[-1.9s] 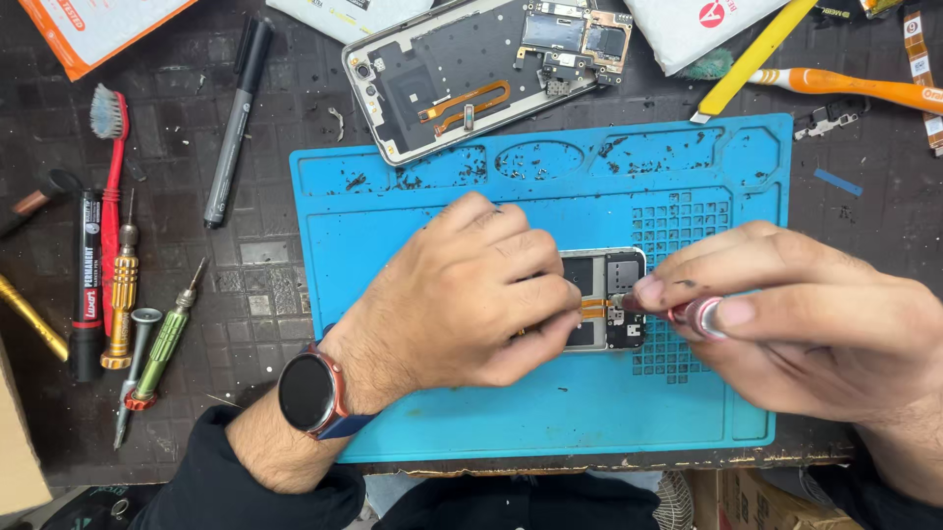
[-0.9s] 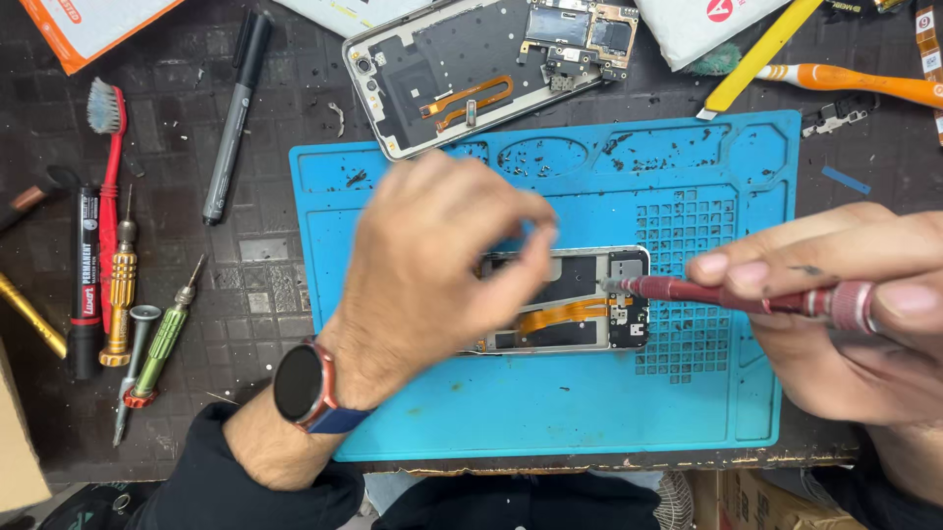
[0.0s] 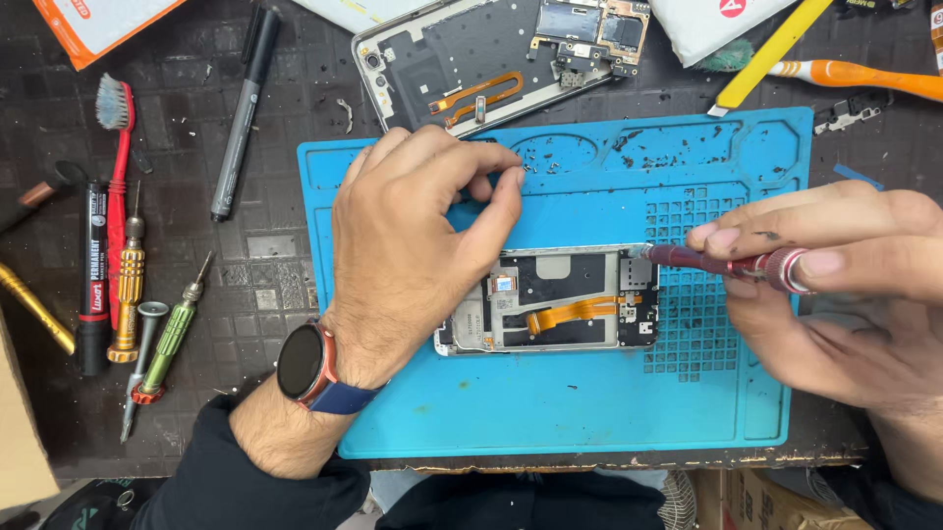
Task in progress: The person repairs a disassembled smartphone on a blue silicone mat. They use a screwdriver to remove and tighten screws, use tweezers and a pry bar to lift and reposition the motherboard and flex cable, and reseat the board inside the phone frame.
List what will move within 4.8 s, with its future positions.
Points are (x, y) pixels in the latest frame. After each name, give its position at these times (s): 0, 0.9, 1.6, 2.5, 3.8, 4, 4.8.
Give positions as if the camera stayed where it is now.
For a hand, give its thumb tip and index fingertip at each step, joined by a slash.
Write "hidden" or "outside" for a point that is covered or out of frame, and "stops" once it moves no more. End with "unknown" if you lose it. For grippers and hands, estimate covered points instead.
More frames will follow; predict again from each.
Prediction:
red precision screwdriver: (725, 264) (705, 269) (704, 273) (711, 255) (710, 260) (704, 268) (716, 258)
left hand: (511, 182)/(508, 171) (524, 191)/(522, 179) (584, 268)/(567, 244) (574, 263)/(560, 255) stops
right hand: (731, 266)/(808, 250) (694, 293)/(762, 275) (722, 283)/(749, 274) (708, 263)/(790, 241) (709, 262)/(795, 245) (691, 271)/(778, 257) (697, 267)/(793, 248)

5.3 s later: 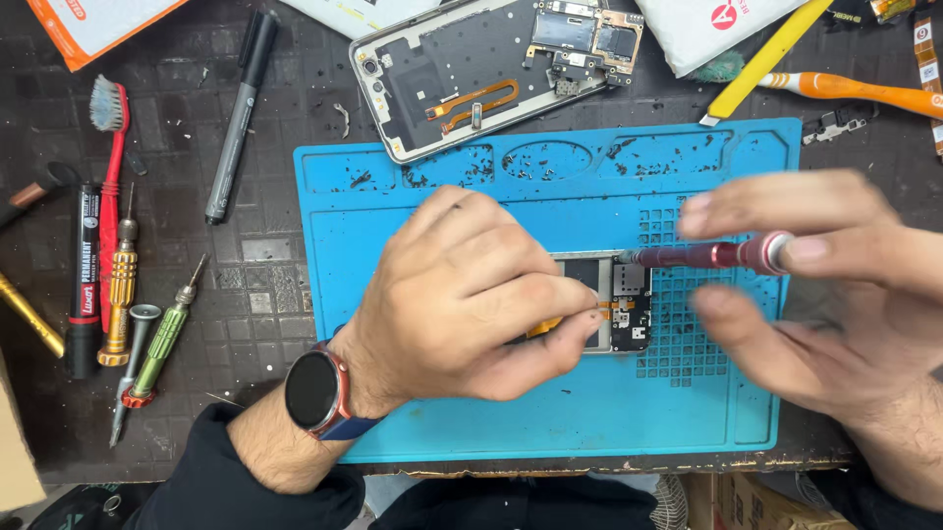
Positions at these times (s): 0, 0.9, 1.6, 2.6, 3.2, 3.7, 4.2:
red precision screwdriver: (707, 255) (709, 259) (702, 260) (718, 277) (766, 280) (731, 289) (727, 296)
left hand: (584, 316)/(571, 307) (580, 302)/(560, 294) (573, 285)/(556, 281) (575, 275)/(565, 257) (518, 183)/(521, 159) (526, 199)/(535, 165) (566, 257)/(569, 230)
right hand: (699, 284)/(801, 244) (697, 271)/(797, 241) (682, 285)/(792, 243) (711, 283)/(831, 257) (751, 282)/(831, 226) (724, 290)/(793, 245) (720, 302)/(790, 261)

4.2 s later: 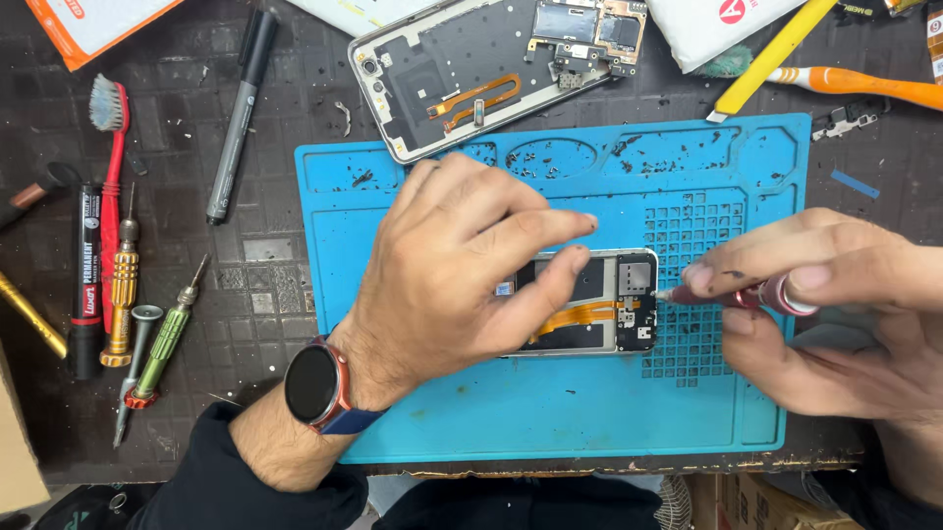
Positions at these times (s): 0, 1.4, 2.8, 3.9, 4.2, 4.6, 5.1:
red precision screwdriver: (734, 294) (727, 314) (729, 299) (730, 299) (729, 305) (735, 301) (728, 291)
left hand: (570, 256)/(574, 229) (575, 368)/(596, 249) (576, 358)/(590, 248) stops
right hand: (726, 301)/(798, 260) (736, 336)/(767, 315) (740, 327)/(777, 306) (723, 324)/(786, 298) (724, 332)/(789, 308) (722, 320)/(792, 295) (731, 299)/(781, 270)

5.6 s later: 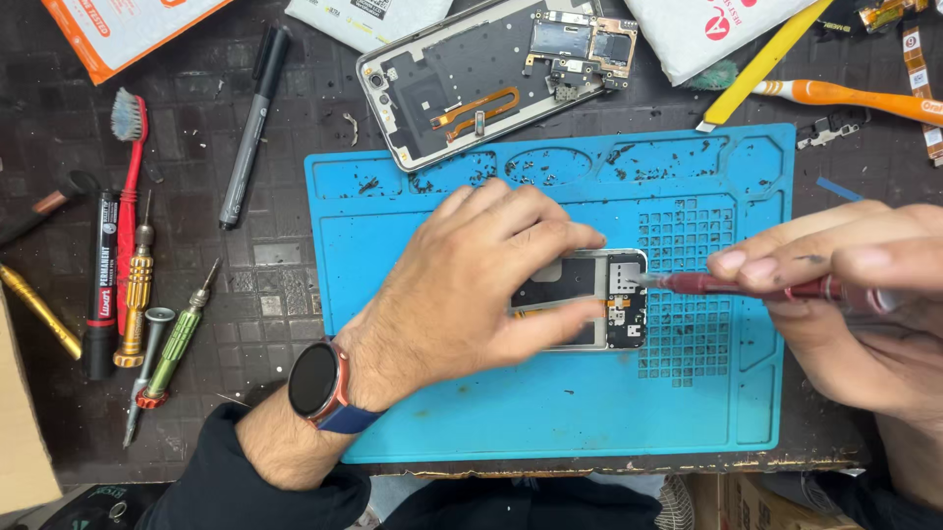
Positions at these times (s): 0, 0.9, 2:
red precision screwdriver: (759, 287) (771, 292) (723, 315)
left hand: (594, 319)/(586, 246) (533, 193)/(538, 159) (530, 205)/(529, 183)
right hand: (771, 285)/(818, 244) (777, 280)/(819, 236) (735, 307)/(762, 291)

